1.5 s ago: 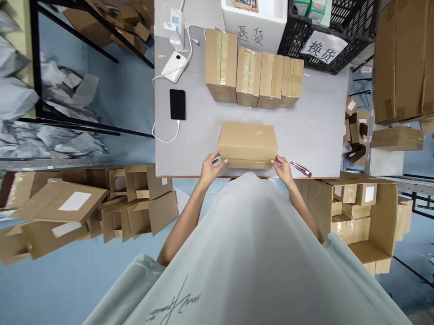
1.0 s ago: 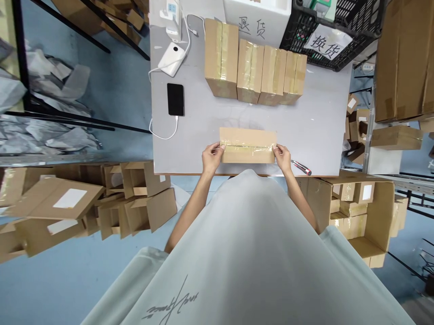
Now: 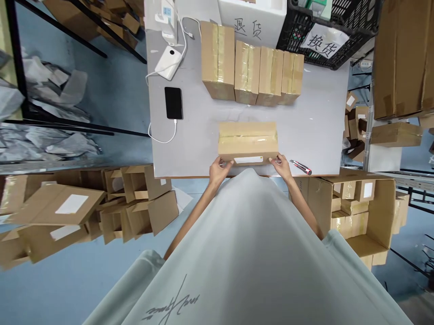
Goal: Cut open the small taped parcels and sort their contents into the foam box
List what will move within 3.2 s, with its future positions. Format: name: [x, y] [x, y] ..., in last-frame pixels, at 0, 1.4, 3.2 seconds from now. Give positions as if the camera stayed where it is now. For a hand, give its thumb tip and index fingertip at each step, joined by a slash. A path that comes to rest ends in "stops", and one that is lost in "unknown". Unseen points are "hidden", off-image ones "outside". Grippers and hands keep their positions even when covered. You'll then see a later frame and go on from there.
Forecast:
taped cardboard parcel with white label: [248, 144] [248, 151] [261, 149]
left hand: [232, 161]/[226, 157] [222, 150]/[222, 151] unknown
right hand: [269, 158]/[271, 153] [273, 149]/[273, 156] [286, 150]/[287, 145]

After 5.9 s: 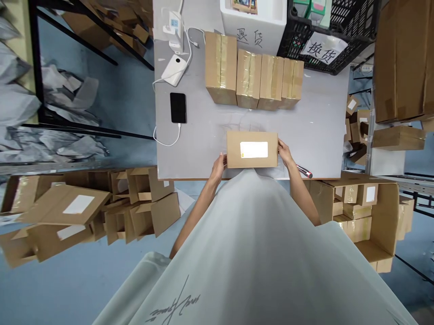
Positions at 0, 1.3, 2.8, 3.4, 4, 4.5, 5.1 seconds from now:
taped cardboard parcel with white label: [252, 149] [244, 155] [250, 151] [251, 151] [258, 151] [254, 154] [254, 154]
row of four taped cardboard parcels: [254, 75] [252, 77] [293, 77] stops
red and black utility knife: [304, 172] hidden [296, 167] [282, 152] [282, 168] [253, 152] [213, 161]
left hand: [223, 150]/[233, 155] [211, 83]/[204, 82] [229, 146]/[224, 142] [223, 135]/[229, 137] [236, 156]/[232, 145] [233, 162]/[230, 150] [235, 163]/[233, 150]
right hand: [275, 143]/[271, 137] [285, 100]/[289, 98] [287, 164]/[292, 165] [282, 137]/[281, 143] [286, 152]/[288, 156] [267, 151]/[272, 146] [245, 156]/[239, 152]

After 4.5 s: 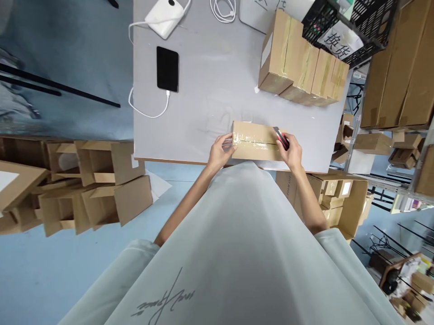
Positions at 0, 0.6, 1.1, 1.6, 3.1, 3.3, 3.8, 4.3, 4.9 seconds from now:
taped cardboard parcel with white label: [258, 142] [257, 142] [258, 142] [258, 142] [246, 143] [243, 142] [271, 142] stops
red and black utility knife: [282, 138] [258, 140] [259, 142] [272, 142] [288, 153] [277, 151] [302, 142] [291, 144] [262, 151]
left hand: [235, 147]/[233, 134] [237, 149]/[236, 134] [236, 149]/[236, 134] [236, 147]/[233, 134] [222, 131]/[212, 130] [213, 130]/[204, 129] [249, 135]/[244, 131] [252, 128]/[252, 122] [254, 130]/[251, 123]
right hand: [276, 141]/[279, 136] [252, 143]/[244, 137] [246, 144]/[238, 139] [260, 145]/[253, 141] [287, 145]/[283, 147] [277, 144]/[272, 145] [299, 143]/[302, 136] [290, 144]/[293, 136] [258, 154]/[259, 141]

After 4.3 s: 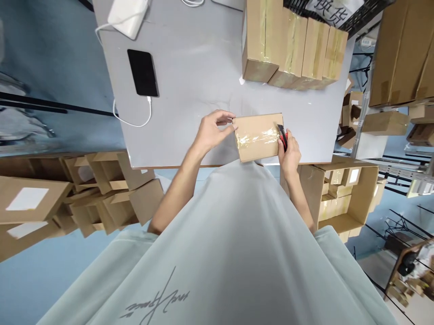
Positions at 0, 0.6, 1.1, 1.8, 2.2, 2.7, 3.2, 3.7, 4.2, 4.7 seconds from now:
red and black utility knife: [283, 138] [249, 150] [244, 150] [240, 152] [241, 154] [269, 160] [286, 146] [284, 144] [282, 146] [283, 155]
left hand: [235, 126]/[235, 120] [238, 128]/[235, 120] [240, 127]/[237, 120] [238, 126]/[237, 120] [239, 128]/[239, 124] [240, 126]/[237, 122] [275, 136]/[273, 128] [277, 139]/[275, 134] [278, 141]/[277, 132] [279, 139]/[278, 132]
right hand: [281, 139]/[284, 129] [244, 155]/[246, 139] [242, 155]/[245, 140] [243, 164]/[245, 147] [246, 172]/[246, 153] [268, 167]/[273, 151] [282, 150]/[287, 140] [284, 148]/[285, 136] [282, 151]/[285, 137] [284, 162]/[286, 149]

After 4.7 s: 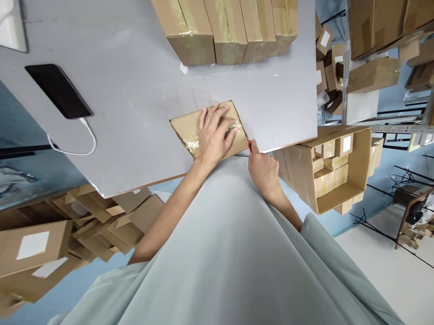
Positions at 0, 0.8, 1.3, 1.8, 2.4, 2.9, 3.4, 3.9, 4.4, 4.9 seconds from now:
taped cardboard parcel with white label: [210, 133] [196, 141] [195, 141] [221, 132] [213, 134] [213, 135] [219, 131] [216, 133] [211, 136] [202, 138]
red and black utility knife: [250, 146] [256, 130] [237, 125] [255, 118] [206, 141] [203, 140] [198, 138] [266, 127] [262, 127] [244, 124]
left hand: [238, 130]/[237, 120] [177, 148]/[147, 128] [147, 148]/[148, 140] [186, 132]/[190, 125] [193, 150]/[189, 131] [192, 151]/[190, 132] [194, 150]/[189, 130] [191, 143]/[182, 132] [178, 131]/[172, 132] [151, 137]/[159, 143]
right hand: [253, 154]/[253, 138] [249, 130]/[251, 132] [229, 132]/[240, 134] [250, 127]/[255, 127] [203, 146]/[212, 139] [201, 143]/[209, 137] [204, 137]/[209, 135] [266, 128]/[270, 126] [257, 123]/[257, 128] [240, 123]/[238, 130]

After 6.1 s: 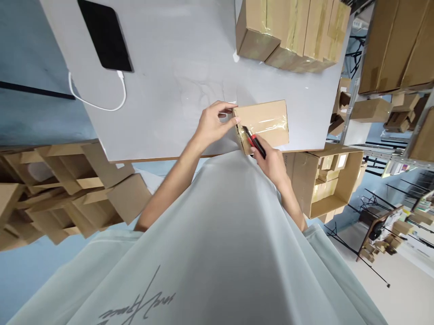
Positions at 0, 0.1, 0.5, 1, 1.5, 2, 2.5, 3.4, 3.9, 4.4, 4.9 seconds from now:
taped cardboard parcel with white label: [261, 126] [261, 127] [262, 127] [260, 128] [261, 128] [262, 125] [261, 123] [262, 124] [246, 126] [233, 129] [252, 122]
red and black utility knife: [256, 144] [250, 144] [243, 139] [242, 142] [245, 152] [295, 140] [286, 132] [289, 147] [284, 126] [273, 123] [288, 125]
left hand: [241, 119]/[237, 108] [240, 118]/[237, 108] [240, 117]/[238, 109] [241, 119]/[240, 111] [242, 119]/[238, 108] [272, 125]/[271, 112] [281, 127]/[276, 119] [282, 128]/[278, 115] [240, 127]/[213, 104] [198, 124]/[189, 120] [221, 117]/[222, 117]
right hand: [254, 147]/[253, 134] [249, 149]/[247, 134] [245, 149]/[246, 130] [251, 159]/[249, 141] [255, 166]/[249, 149] [293, 145]/[294, 135] [288, 138]/[284, 126] [294, 153]/[292, 142] [279, 125]/[279, 128] [269, 123]/[268, 127] [283, 127]/[282, 131]

